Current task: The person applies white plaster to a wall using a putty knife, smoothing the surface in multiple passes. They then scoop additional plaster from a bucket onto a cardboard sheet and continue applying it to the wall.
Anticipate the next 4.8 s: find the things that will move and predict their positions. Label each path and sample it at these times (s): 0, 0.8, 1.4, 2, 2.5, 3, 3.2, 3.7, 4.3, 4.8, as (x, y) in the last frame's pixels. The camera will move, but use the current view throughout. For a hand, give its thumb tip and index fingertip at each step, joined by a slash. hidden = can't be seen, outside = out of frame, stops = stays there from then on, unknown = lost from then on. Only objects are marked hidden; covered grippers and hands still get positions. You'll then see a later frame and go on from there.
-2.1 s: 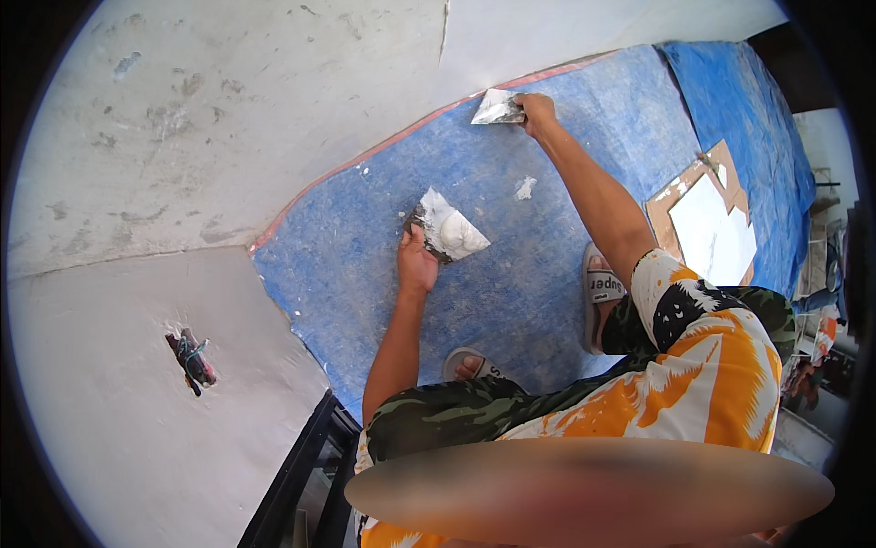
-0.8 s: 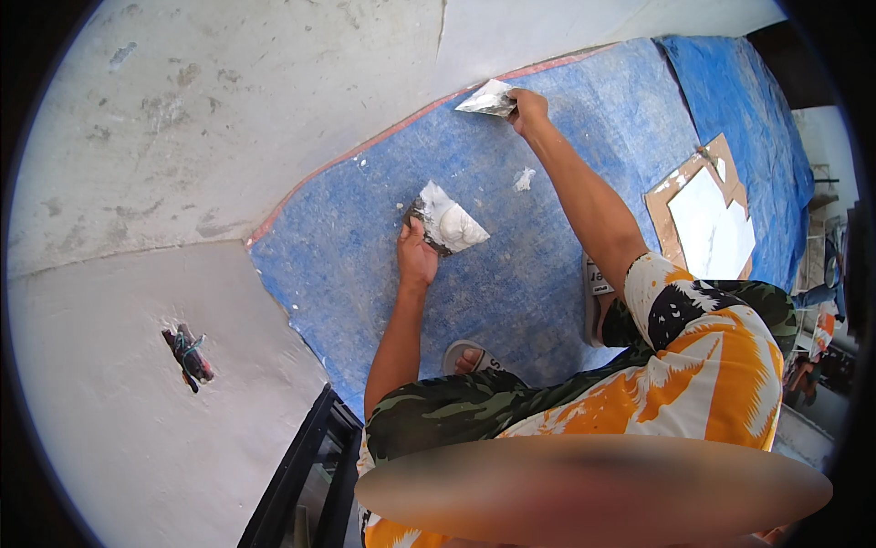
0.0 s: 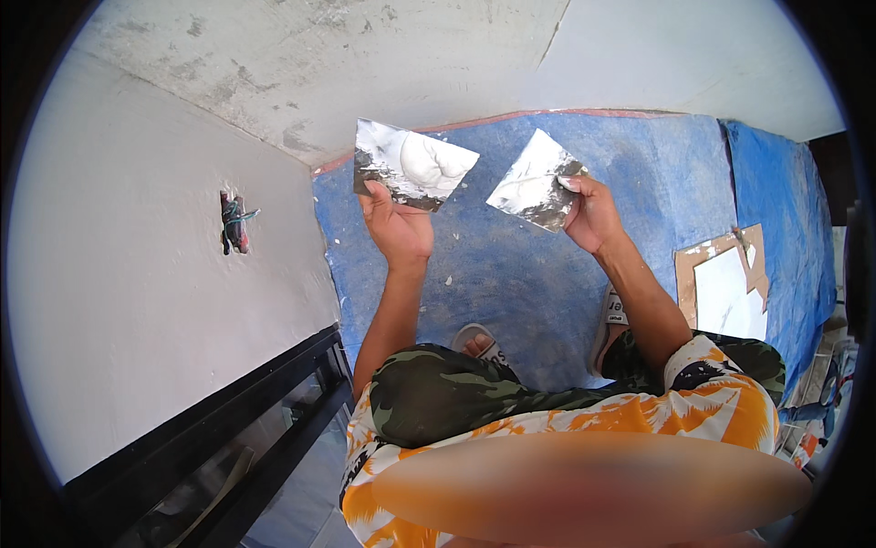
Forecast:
wide metal plastering blade: (408, 166) (480, 234) (482, 232) (400, 247) (387, 299) (380, 296) (383, 297) (395, 310) (374, 327) (280, 300)
metal putty knife blade: (539, 181) (542, 139) (508, 117) (508, 123) outside (564, 41) (549, 80) (568, 41) (532, 98) (421, 281)
left hand: (372, 182)/(370, 153) (454, 224)/(463, 214) (457, 225)/(463, 217) (370, 245)/(383, 225) (335, 290)/(362, 262) (339, 287)/(360, 263) (345, 289)/(361, 264) (354, 303)/(375, 278) (329, 326)/(350, 291) (226, 312)/(240, 265)
right hand: (564, 176)/(547, 164) (555, 142)/(542, 128) (510, 121)/(507, 114) (511, 122)/(509, 113) unknown

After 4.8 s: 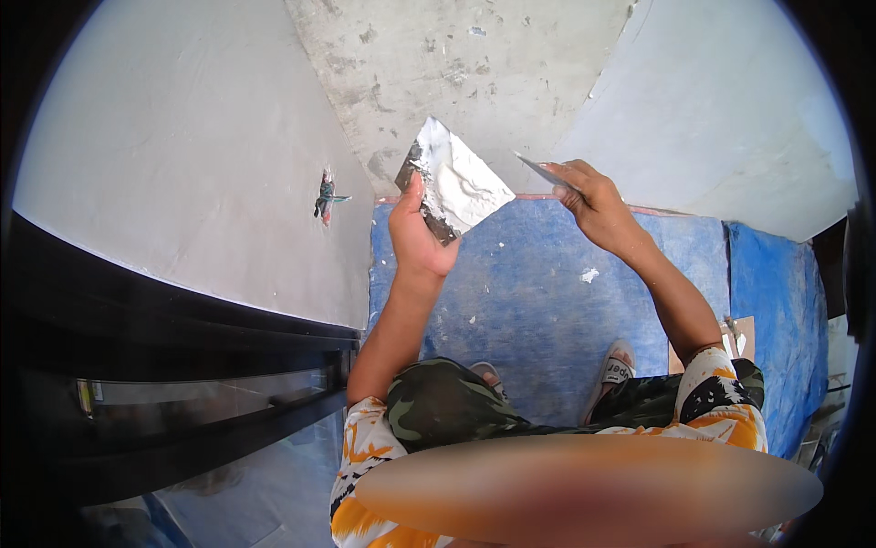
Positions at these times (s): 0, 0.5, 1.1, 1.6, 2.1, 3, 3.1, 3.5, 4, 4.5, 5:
wide metal plastering blade: (450, 181) (507, 188) (433, 230) (450, 244) (440, 247) (442, 262) (447, 258) (450, 228) (445, 173) (495, 229) (455, 183)
metal putty knife blade: (543, 171) (574, 154) (531, 187) (602, 57) (608, 49) (619, 34) outside (606, 58) (539, 212) (599, 166) (515, 205)
left hand: (411, 175)/(431, 156) (490, 203)/(501, 188) (409, 228)/(410, 216) (418, 238)/(428, 223) (411, 238)/(417, 226) (409, 249)/(426, 233) (412, 247)/(430, 231) (416, 214)/(436, 199) (410, 187)/(427, 159) (460, 212)/(474, 201) (428, 179)/(438, 169)
right hand: (554, 193)/(537, 168) (593, 152)/(572, 144) (534, 188)/(529, 183) (605, 42)/(605, 44) unknown

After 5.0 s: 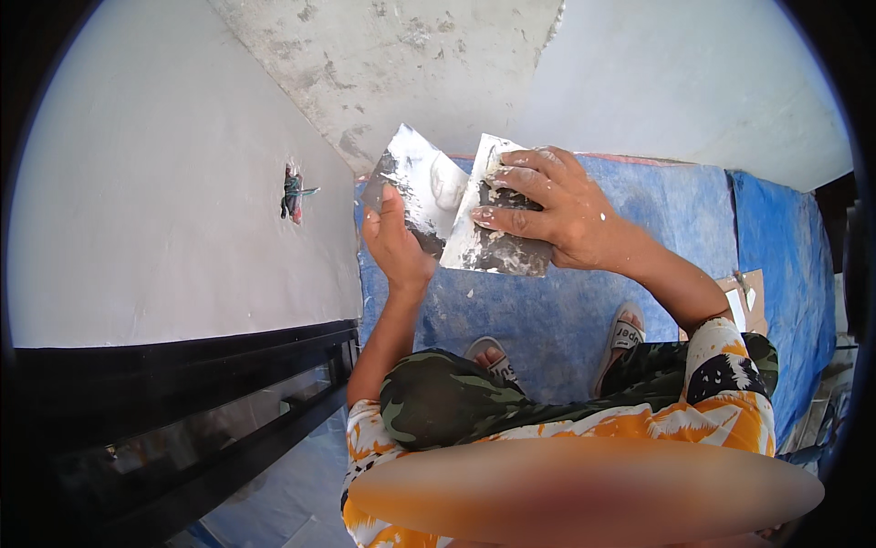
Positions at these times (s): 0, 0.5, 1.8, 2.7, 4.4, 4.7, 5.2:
wide metal plastering blade: (419, 188) (412, 166) (374, 293) (400, 297) (406, 284) (374, 339) (387, 322)
metal putty knife blade: (495, 208) (506, 186) hidden (532, 149) (555, 151) (555, 111) hidden
left hand: (384, 189)/(396, 172) (371, 181)/(372, 154) (322, 303)/(335, 264) (350, 295)/(361, 259) (364, 287)/(376, 253) (324, 332)/(343, 292) (336, 314)/(360, 272)
right hand: (528, 226)/(491, 217) (529, 165)/(506, 165) unknown

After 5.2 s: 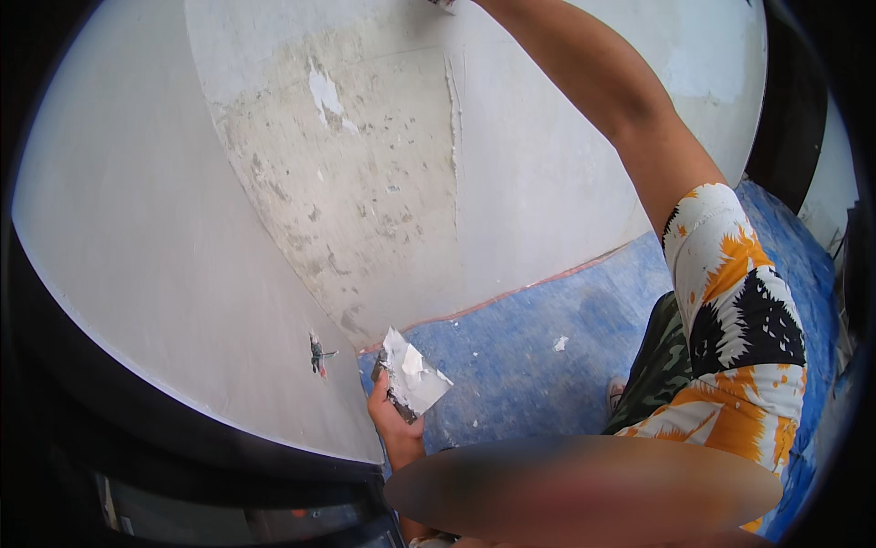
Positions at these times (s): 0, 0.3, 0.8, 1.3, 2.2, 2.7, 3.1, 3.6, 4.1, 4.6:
wide metal plastering blade: (409, 375) (391, 343) (404, 318) (386, 359) (400, 376) (398, 328) (391, 333) (408, 399) (407, 417) (410, 405)
metal putty knife blade: (441, 3) (405, 166) (451, 318) (476, 302) (426, 84) (409, 290) (440, 340) (465, 311) (443, 247) (458, 275)
left hand: (381, 372)/(391, 352) (372, 340)/(381, 328) (397, 336)/(393, 320) (375, 376)/(364, 362) (375, 386)/(374, 366) (368, 332)/(381, 318) (389, 355)/(379, 335) (404, 408)/(403, 403) (391, 425)/(397, 418) (392, 411)/(394, 403)
right hand: outside (422, 189)/(408, 177) (469, 306)/(449, 308) (481, 303)/(475, 299) (424, 59)/(437, 62) (419, 306)/(404, 284) (458, 328)/(442, 326) (469, 313)/(464, 309) (441, 237)/(440, 236) (366, 28)/(369, 33)

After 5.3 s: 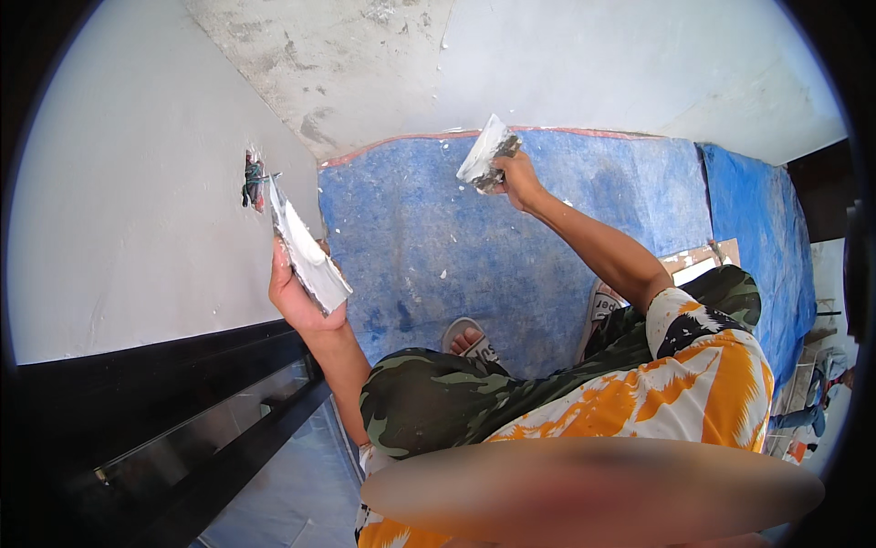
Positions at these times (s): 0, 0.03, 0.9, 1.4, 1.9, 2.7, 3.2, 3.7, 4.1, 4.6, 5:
wide metal plastering blade: (308, 253) (305, 259) (322, 253) (339, 245) (319, 245) (320, 250) (350, 283) (319, 188) (258, 209) (299, 280) (310, 274)
metal putty knife blade: (487, 155) (498, 152) (489, 128) (482, 142) (457, 132) (452, 105) hidden hidden (429, 201) (453, 152) (440, 132)
left hand: (274, 241)/(289, 225) (272, 248)/(286, 231) (275, 242)/(294, 229) (296, 233)/(309, 216) (279, 235)/(292, 216) (278, 244)/(291, 220) (293, 279)/(312, 249) (272, 194)/(294, 163) (257, 272)/(219, 225) (283, 310)/(280, 284) (289, 300)/(293, 276)
right hand: (490, 159)/(483, 151) (497, 154)/(489, 147) (498, 124)/(496, 118) (486, 139)/(484, 133) (459, 131)/(460, 125) (454, 97)/(455, 93) unknown

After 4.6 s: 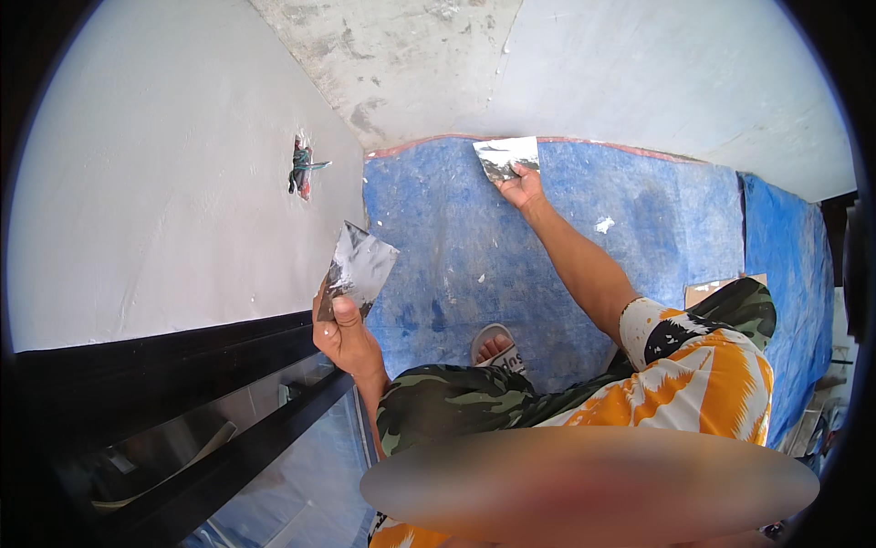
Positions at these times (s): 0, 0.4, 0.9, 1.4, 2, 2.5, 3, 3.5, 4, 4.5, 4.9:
wide metal plastering blade: (357, 270) (367, 265) (364, 316) (369, 271) (379, 198) (400, 284) (389, 307) (380, 314) (413, 168) (453, 187) (368, 336)
metal putty knife blade: (508, 158) (496, 135) outside hidden (495, 199) (486, 144) (470, 60) (490, 92) (574, 279) (566, 111) (480, 151)
left hand: (339, 299)/(336, 271) (344, 289)/(348, 265) (326, 331)/(340, 302) (303, 270)/(327, 233) (352, 249)/(354, 199) (390, 302)/(386, 287) (369, 326)/(377, 308) (347, 322)/(356, 296) (351, 143)/(401, 111) (444, 232)/(445, 201) (353, 368)/(344, 333)
right hand: (511, 159)/(502, 151) (496, 135)/(491, 130) outside unknown

